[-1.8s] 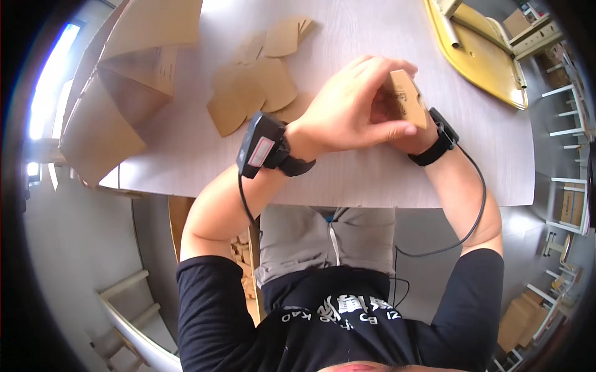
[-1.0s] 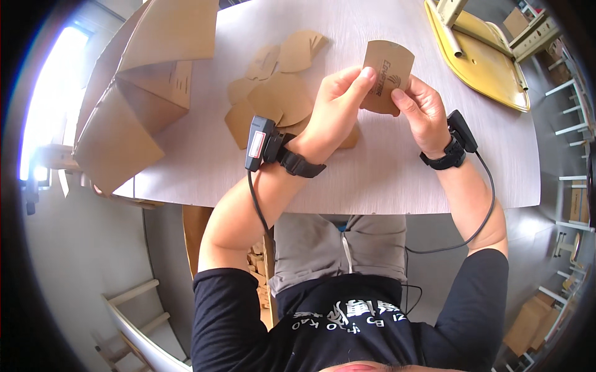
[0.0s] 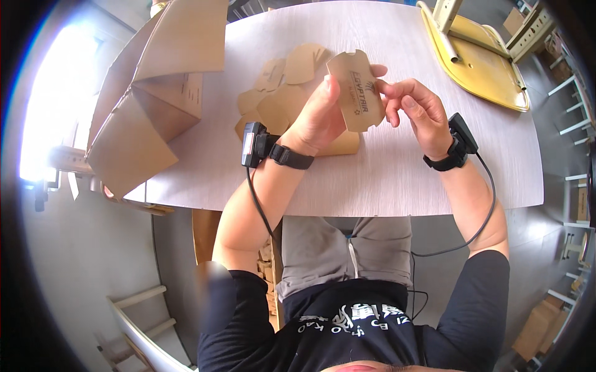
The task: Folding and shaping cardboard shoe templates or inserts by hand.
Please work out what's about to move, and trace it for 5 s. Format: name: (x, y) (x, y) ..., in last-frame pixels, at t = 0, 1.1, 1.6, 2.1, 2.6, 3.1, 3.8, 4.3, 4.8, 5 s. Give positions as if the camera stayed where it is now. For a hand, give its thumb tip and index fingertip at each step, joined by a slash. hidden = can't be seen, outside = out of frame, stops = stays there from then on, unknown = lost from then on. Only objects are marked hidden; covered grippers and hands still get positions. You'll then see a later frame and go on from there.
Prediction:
brown cardboard pillow-box sleeve: (357, 91) (384, 107) (396, 116) (392, 109) (397, 109) (388, 104) (400, 97) (406, 103) (407, 118) (407, 125)
left hand: (323, 72)/(378, 65) (387, 115)/(404, 100) (403, 154)/(396, 97) (401, 143)/(390, 85) (396, 134)/(388, 88) (399, 124)/(382, 96) (409, 117)/(399, 102) (411, 120)/(408, 115) (414, 135)/(413, 126) (412, 153)/(412, 133)
right hand: (403, 101)/(381, 95) (398, 101)/(395, 98) (403, 104)/(401, 105) (406, 101)/(407, 101) (398, 106)/(403, 101) (400, 100)/(400, 96) (429, 82)/(395, 65) (443, 87)/(403, 63) (446, 95)/(392, 79) (436, 107)/(388, 84)

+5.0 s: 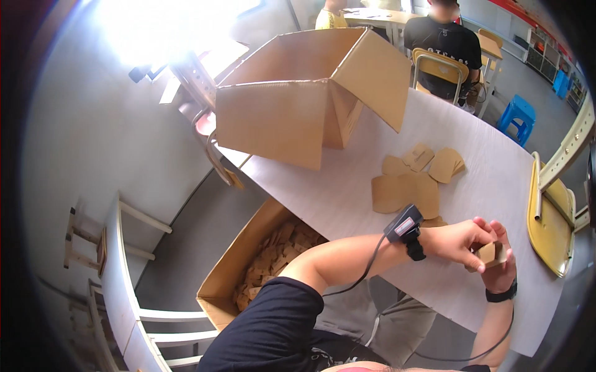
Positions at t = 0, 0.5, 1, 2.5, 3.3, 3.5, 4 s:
brown cardboard pillow-box sleeve: (489, 254) (485, 251) (479, 248) (478, 258) (486, 242) (493, 231) (493, 227)
left hand: (482, 274)/(487, 260) (482, 273)/(498, 248) (472, 268)/(491, 238) (473, 272)/(489, 264) (488, 257)/(496, 241) (491, 236)/(496, 224) (493, 231)/(491, 230)
right hand: (512, 251)/(493, 219) (507, 257)/(495, 217) (498, 243)/(487, 205) (487, 262)/(493, 251) (492, 254)/(494, 238) (504, 238)/(498, 232) (509, 235)/(501, 228)

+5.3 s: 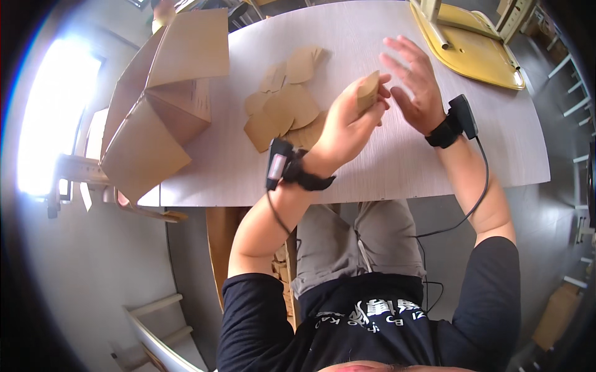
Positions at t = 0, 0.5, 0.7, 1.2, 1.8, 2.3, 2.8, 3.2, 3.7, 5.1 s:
brown cardboard pillow-box sleeve: (368, 93) (243, 239) hidden hidden hidden hidden hidden hidden hidden hidden
brown cardboard pillow-box sleeve: (315, 130) (315, 130) (325, 144) (349, 109) (343, 93) (314, 94) (316, 101) (312, 105) (316, 125) (362, 93)
left hand: (380, 106)/(387, 79) (247, 251)/(237, 233) (259, 247)/(248, 224) (310, 192)/(318, 166) (360, 105)/(348, 53) (371, 110)/(372, 74) (383, 124)/(375, 97) (370, 97)/(386, 101) (381, 128)/(403, 133) (385, 161)/(383, 96)
right hand: (384, 85)/(376, 65) (365, 131)/(342, 102) (370, 126)/(350, 102) (378, 85)/(373, 82) (385, 81)/(370, 68) (385, 80)/(370, 70) (378, 116)/(378, 101) (399, 95)/(384, 94) (398, 114)/(397, 119) (393, 122)/(354, 88)

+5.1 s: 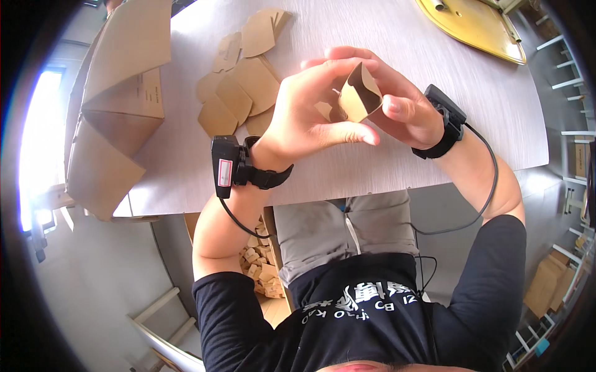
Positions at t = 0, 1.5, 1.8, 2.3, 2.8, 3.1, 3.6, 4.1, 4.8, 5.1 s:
brown cardboard pillow-box sleeve: (358, 95) (349, 125) (342, 129) (346, 80) (354, 76) (356, 80) (354, 87) (362, 84) (352, 98) (299, 151)
left hand: (374, 148)/(369, 63) (340, 169)/(376, 111) (325, 167)/(366, 121) (364, 121)/(349, 66) (345, 72)/(346, 59) (339, 64)/(345, 58) (339, 67)/(354, 52) (373, 93)/(380, 56) (368, 102)/(383, 58) (322, 157)/(329, 124)
right hand: (387, 101)/(328, 54) (362, 134)/(360, 110) (363, 133)/(360, 114) (359, 107)/(338, 76) (369, 59)/(355, 64) (361, 60)/(349, 62) (356, 70)/(345, 44) (367, 68)/(357, 31) (353, 104)/(343, 84) (352, 105)/(335, 41)

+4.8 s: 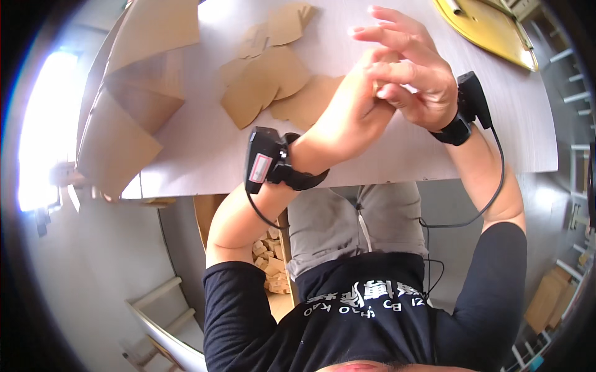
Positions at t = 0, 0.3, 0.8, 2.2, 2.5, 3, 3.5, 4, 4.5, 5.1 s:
brown cardboard pillow-box sleeve: (377, 88) (325, 133) hidden hidden hidden hidden hidden hidden hidden hidden
brown cardboard pillow-box sleeve: (319, 99) (319, 99) (319, 99) (344, 96) (382, 69) (388, 66) (364, 57) (391, 80) (381, 73) (380, 109)
left hand: (390, 95)/(406, 54) (346, 141)/(356, 109) (250, 232)/(243, 215) (326, 111)/(333, 92) (367, 94)/(364, 65) (398, 125)/(405, 11) (385, 132)/(374, 29) (405, 113)/(399, 71) (394, 103)/(388, 68) (382, 153)/(395, 95)
right hand: (379, 93)/(370, 74) (376, 95)/(363, 35) (362, 99)/(335, 68) (373, 88)/(368, 78) (405, 55)/(395, 45) (416, 39)/(382, 37) (401, 60)/(388, 44) (399, 73)/(410, 58) (396, 83)/(393, 73) (388, 121)/(390, 109)

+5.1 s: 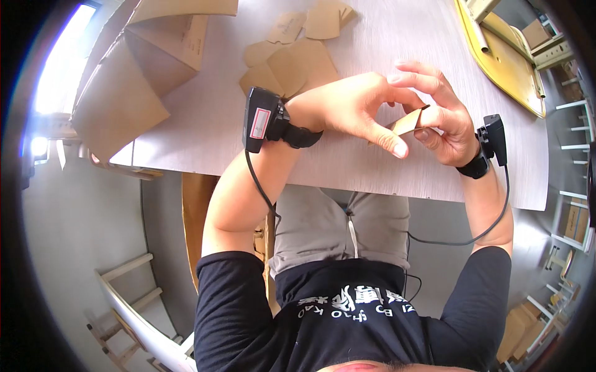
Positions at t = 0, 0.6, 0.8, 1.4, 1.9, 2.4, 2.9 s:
brown cardboard pillow-box sleeve: (404, 124) (408, 102) (411, 84) (417, 85) (421, 99) (422, 104) (427, 101)
left hand: (399, 165)/(417, 114) (420, 127)/(408, 115) (419, 127)/(423, 96) (422, 122)/(429, 86) (417, 136)/(425, 96) (420, 140)/(430, 85) (429, 147)/(437, 79)
right hand: (413, 137)/(414, 126) (432, 125)/(415, 83) (444, 114)/(412, 57) (454, 85)/(407, 51) (460, 97)/(402, 51) (454, 103)/(403, 54) (452, 103)/(412, 54)

